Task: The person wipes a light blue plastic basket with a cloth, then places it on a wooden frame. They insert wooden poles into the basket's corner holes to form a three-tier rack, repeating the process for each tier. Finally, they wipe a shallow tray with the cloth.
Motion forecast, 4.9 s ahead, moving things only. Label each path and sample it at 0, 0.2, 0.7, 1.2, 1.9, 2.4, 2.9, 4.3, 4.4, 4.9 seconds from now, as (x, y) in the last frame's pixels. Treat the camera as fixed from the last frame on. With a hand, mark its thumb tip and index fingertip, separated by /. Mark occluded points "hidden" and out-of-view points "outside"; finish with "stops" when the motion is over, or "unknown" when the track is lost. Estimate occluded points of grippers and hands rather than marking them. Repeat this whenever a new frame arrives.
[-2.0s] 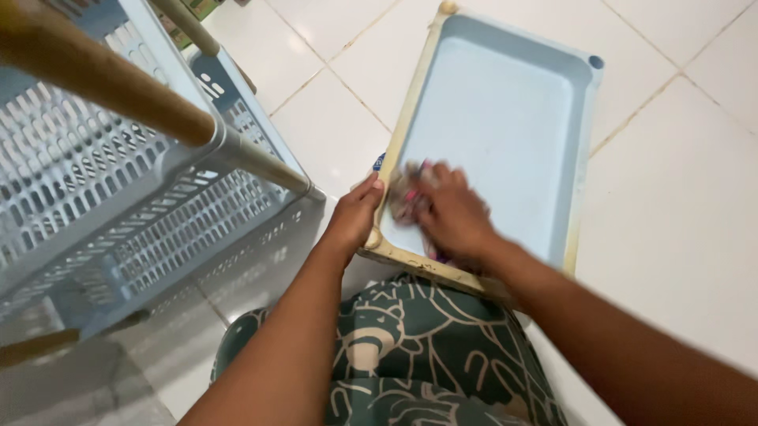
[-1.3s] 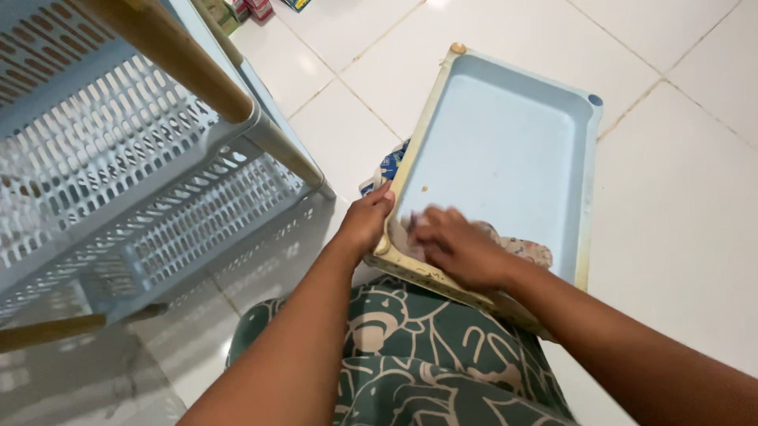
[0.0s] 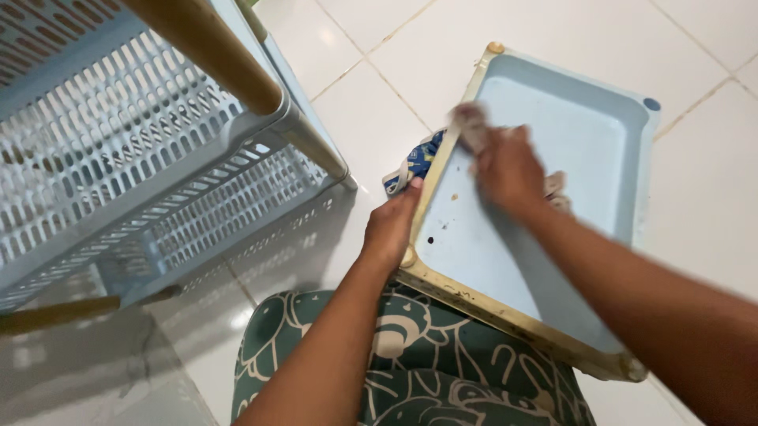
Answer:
shallow light blue plastic tray: (539, 207) (533, 216) (546, 207) (526, 203) (519, 186) (516, 180) (540, 171) (503, 193) (506, 186) (493, 196)
beige cloth with pink and purple pattern: (491, 148) (493, 173) (547, 155) (504, 232) (506, 271) (448, 265) (530, 278) (541, 240) (540, 207) (488, 275)
left hand: (421, 184)/(420, 200) (429, 219)/(414, 191) (440, 219)/(425, 187) (411, 197)/(408, 191) (408, 188)/(410, 185) (411, 173)/(420, 185) (411, 175)/(374, 183) (405, 136)/(375, 129) (401, 139)/(389, 140) (402, 163)/(372, 139)
right hand: (477, 158)/(478, 134) (456, 179)/(457, 160) (522, 121)/(535, 106) (506, 186)/(495, 196) (503, 250)/(504, 262) (459, 294)/(463, 257) (524, 301)/(535, 269) (541, 231)/(532, 241) (553, 194)/(529, 188) (494, 293)/(484, 272)

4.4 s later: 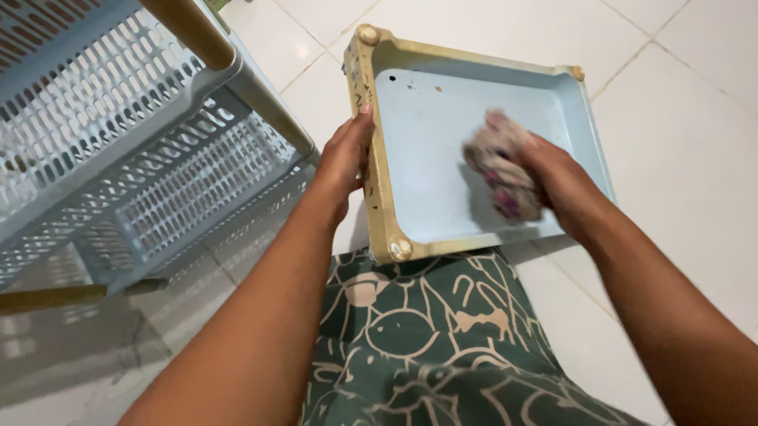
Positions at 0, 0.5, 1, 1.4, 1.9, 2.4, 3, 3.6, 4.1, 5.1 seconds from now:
shallow light blue plastic tray: (471, 151) (461, 163) (474, 162) (474, 164) (477, 162) (482, 157) (473, 151) (492, 144) (478, 151) (573, 103)
beige cloth with pink and purple pattern: (503, 168) (459, 236) (460, 229) (563, 178) (558, 179) (472, 104) (550, 170) (600, 109) (618, 238) (565, 155)
left hand: (367, 111)/(360, 116) (371, 135)/(343, 116) (386, 181)/(342, 115) (397, 161)/(347, 112) (390, 137)/(350, 106) (391, 129)/(354, 98) (385, 126)/(350, 93) (392, 121)/(360, 85) (379, 123)/(349, 97) (408, 88)/(392, 111)
right hand: (513, 153)/(493, 151) (465, 252)/(457, 235) (477, 243)/(472, 218) (562, 173)/(554, 175) (563, 155)/(564, 162) (479, 116)/(476, 84) (545, 156)/(567, 136) (607, 95)/(623, 90) (631, 228)/(619, 247) (531, 163)/(594, 142)

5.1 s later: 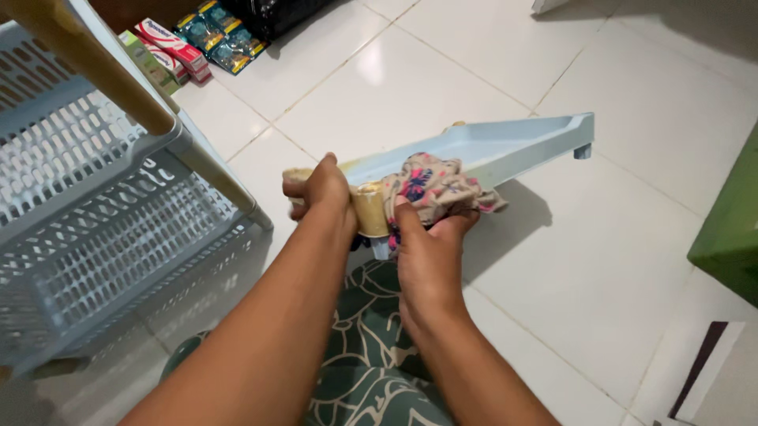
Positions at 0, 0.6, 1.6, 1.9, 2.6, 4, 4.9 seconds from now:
shallow light blue plastic tray: (456, 154) (433, 165) (417, 136) (453, 150) (543, 158) (425, 183) (384, 147)
beige cloth with pink and purple pattern: (436, 192) (439, 165) (422, 121) (543, 70) outside (604, 48) (425, 79)
left hand: (324, 151)/(315, 170) (351, 151)/(351, 178) (403, 151)/(378, 170) (409, 186)/(376, 182) (449, 177)/(425, 160) (300, 103)/(335, 122) (343, 47)/(312, 51)
right hand: (408, 199)/(459, 180) (470, 151)/(478, 138) (420, 105)/(446, 95) (547, 50)/(573, 44) outside (571, 36)/outside (434, 33)/(439, 18)

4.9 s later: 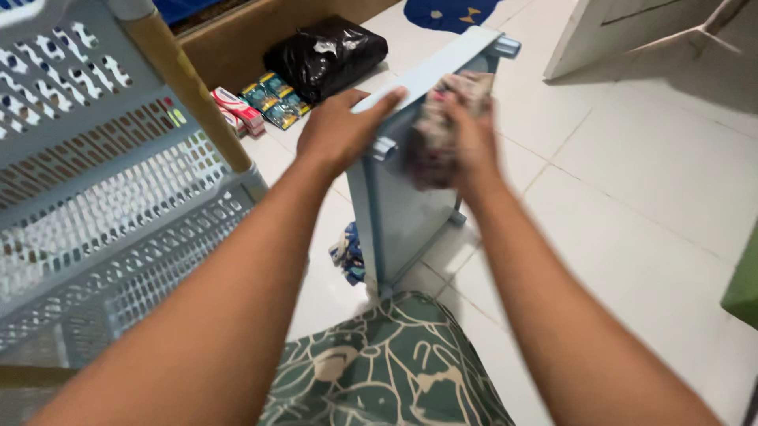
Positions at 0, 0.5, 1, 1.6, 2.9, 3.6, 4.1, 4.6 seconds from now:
shallow light blue plastic tray: (415, 178) (387, 153) (373, 161) (372, 170) (374, 187) (371, 194) (389, 184) (498, 128)
beige cloth with pink and purple pattern: (447, 128) (389, 172) (416, 215) (363, 168) (450, 223) (381, 154) (490, 271) (449, 251)
left hand: (388, 105)/(364, 110) (331, 88)/(325, 96) (291, 146)/(301, 156) (322, 154)/(291, 167) (307, 189)/(286, 165) (306, 194)/(283, 169) (343, 184)/(330, 184) (440, 180)/(453, 118)
right hand: (452, 96)/(455, 87) (389, 155)/(391, 151) (412, 209)/(426, 202) (363, 177)/(374, 155) (453, 211)/(455, 208) (382, 144)/(385, 134) (495, 250)/(499, 253) (474, 230)/(467, 223)

